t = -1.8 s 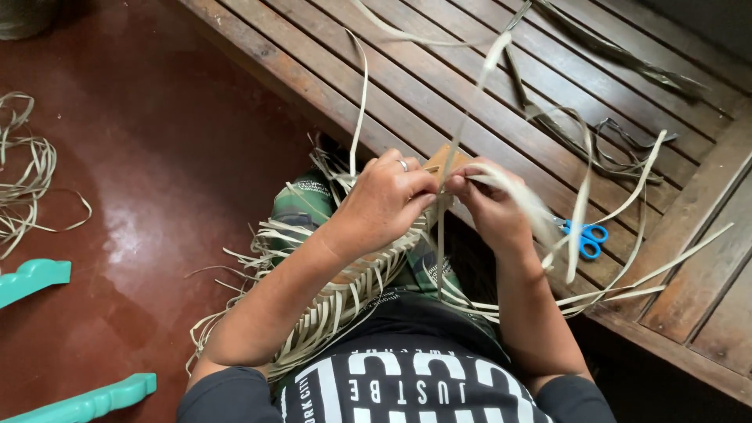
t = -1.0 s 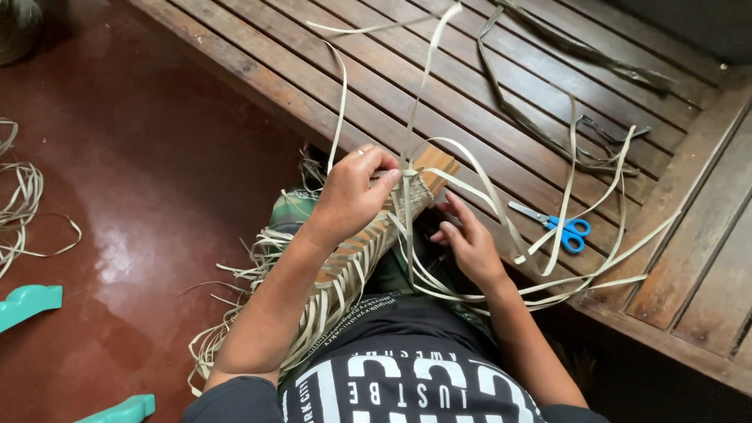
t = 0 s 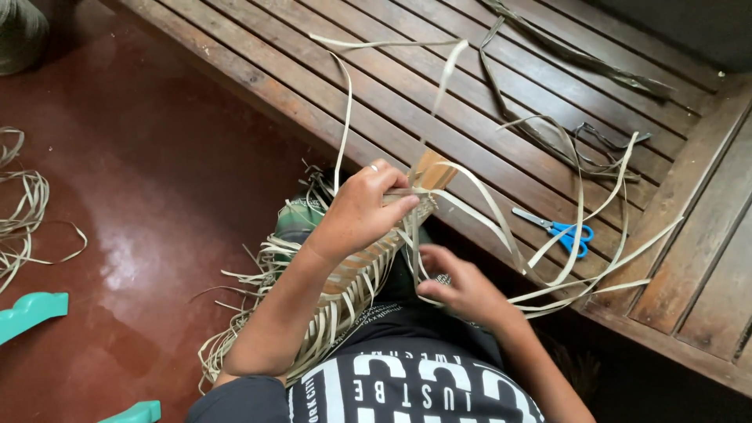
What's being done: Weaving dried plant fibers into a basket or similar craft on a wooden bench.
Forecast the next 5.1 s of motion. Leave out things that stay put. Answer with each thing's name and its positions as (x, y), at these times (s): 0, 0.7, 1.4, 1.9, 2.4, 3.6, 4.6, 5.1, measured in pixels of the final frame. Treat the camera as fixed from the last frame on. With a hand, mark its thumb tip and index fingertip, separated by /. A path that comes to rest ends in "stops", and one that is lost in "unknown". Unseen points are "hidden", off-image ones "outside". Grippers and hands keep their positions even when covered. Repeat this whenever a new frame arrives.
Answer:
wooden slat with woven fiber strips: (362, 263) (368, 254) (366, 252) (369, 249) (365, 250) (363, 256) (374, 258) (371, 262)
left hand: (415, 202)/(405, 190) (456, 185)/(455, 164) (444, 194)/(407, 197) (431, 176)/(414, 194) (402, 188)/(397, 189) (408, 194)/(408, 200) (400, 200)/(395, 201) (414, 224)/(399, 228)
right hand: (416, 289)/(418, 246) (423, 210)/(422, 203) (438, 223)/(431, 231) (514, 351)/(519, 353) (488, 237)/(482, 229) (420, 182)/(423, 174) (422, 179)/(417, 179) (417, 181)/(411, 176)

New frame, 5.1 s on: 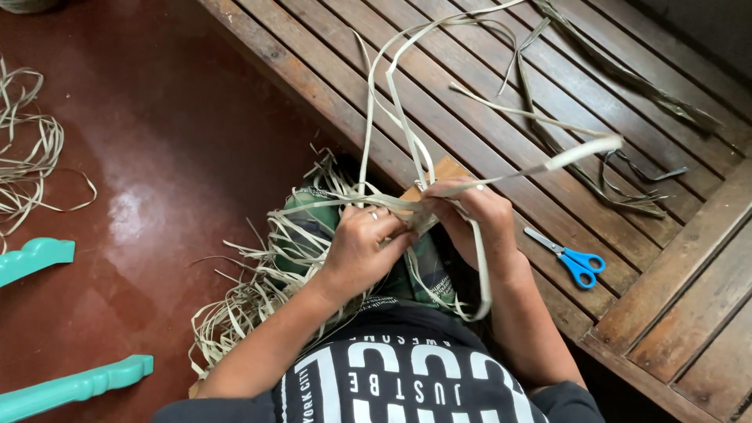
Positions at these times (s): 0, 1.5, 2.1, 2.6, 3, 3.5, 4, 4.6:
wooden slat with woven fiber strips: (370, 273) (373, 254) (372, 267) (371, 266) (375, 271) (377, 280) (379, 276) (377, 270)
left hand: (420, 238)/(405, 240) (414, 175)/(409, 195) (428, 207)/(427, 208) (425, 203)/(426, 216) (430, 213)/(426, 215) (436, 216)/(426, 221) (433, 210)/(433, 209) (434, 206)/(440, 206)
right hand: (430, 196)/(424, 192) (432, 196)/(433, 194) (433, 201)/(435, 197) (435, 205)/(434, 200) (441, 224)/(433, 225) (449, 194)/(441, 200) (447, 198)/(445, 195) (435, 189)/(439, 190)

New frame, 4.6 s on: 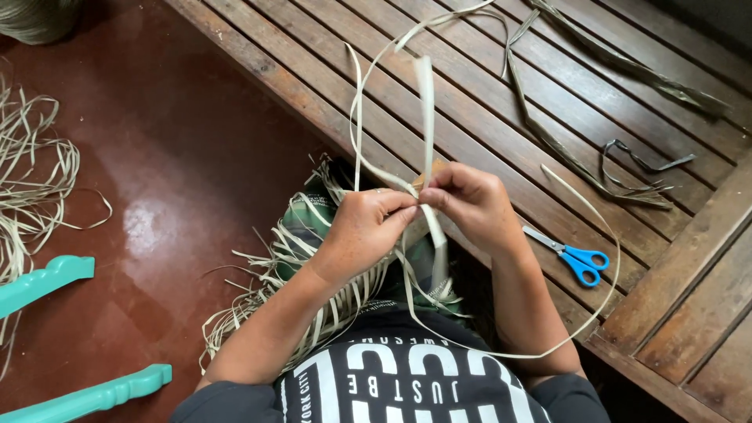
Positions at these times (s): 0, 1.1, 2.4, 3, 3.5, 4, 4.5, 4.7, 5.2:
wooden slat with woven fiber strips: (364, 277) (363, 270) (362, 257) (358, 257) (363, 261) (362, 263) (356, 258) (355, 258) (364, 254)
left hand: (418, 211)/(425, 210) (403, 199)/(398, 205) (381, 63)/(373, 61) (404, 181)/(387, 196) (411, 204)/(404, 184) (411, 217)/(396, 195) (420, 199)/(403, 190) (412, 185)/(404, 185) (397, 191)/(390, 186)
right hand: (419, 193)/(423, 193) (507, 238)/(511, 236) (392, 254)/(400, 262) (425, 280)/(433, 282) (520, 401)/(516, 373) (429, 225)/(432, 200) (418, 208)/(416, 206) (421, 209)/(419, 204) (442, 223)/(438, 212)

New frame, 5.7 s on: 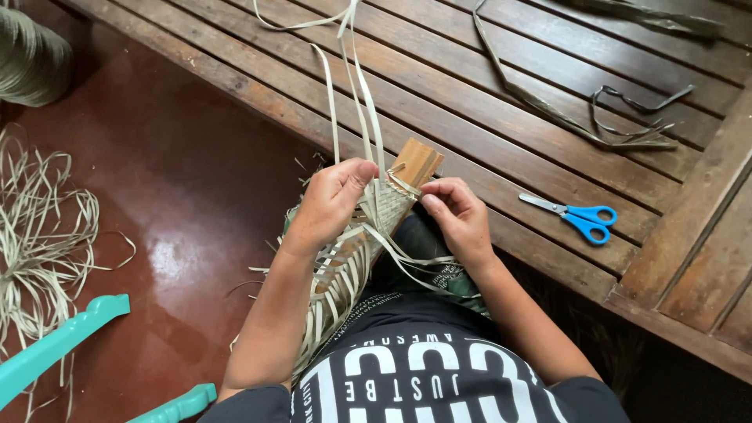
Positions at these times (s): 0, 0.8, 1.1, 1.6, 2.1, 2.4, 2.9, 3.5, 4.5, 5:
wooden slat with woven fiber strips: (353, 254) (344, 268) (346, 273) (351, 271) (346, 265) (347, 265) (343, 267) (343, 265) (343, 253) (370, 211)
left hand: (371, 160)/(372, 192) (383, 193)/(367, 174) (394, 191)/(379, 191) (391, 194)/(392, 197) (379, 174)/(372, 169) (403, 177)/(393, 174) (385, 193)/(372, 189) (386, 182)/(378, 180) (330, 177)/(312, 132) (398, 272)/(419, 260)
right hand: (425, 197)/(425, 187) (397, 175)/(396, 163) (390, 169)/(365, 157) (405, 161)/(402, 172) (411, 181)/(408, 169) (391, 200)/(394, 199) (385, 196)/(391, 190) (389, 194)/(392, 190) (398, 191)/(398, 197) (402, 192)/(404, 198)

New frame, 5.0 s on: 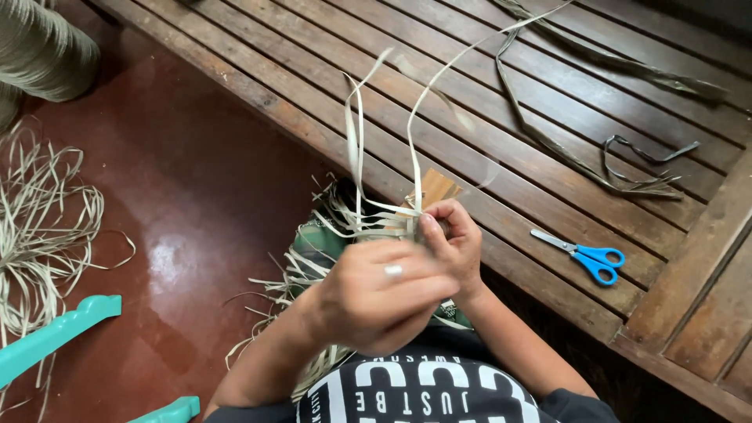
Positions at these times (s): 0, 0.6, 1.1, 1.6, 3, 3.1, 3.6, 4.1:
wooden slat with woven fiber strips: (394, 233) (364, 278) (361, 283) (363, 277) (353, 295) stops
left hand: (438, 296)/(455, 286) (410, 221)/(418, 212) (415, 218)/(421, 214) (397, 200)/(392, 207) (388, 217)/(386, 220) (389, 217)/(387, 216) (391, 218)/(392, 220) (391, 214)/(394, 216)
right hand: (426, 217)/(427, 223) (422, 235)/(443, 224) (429, 211)/(422, 211) (462, 276)/(423, 277) (402, 206)/(407, 197) (405, 223)/(416, 210) (396, 203)/(390, 201) (404, 206)/(415, 209)

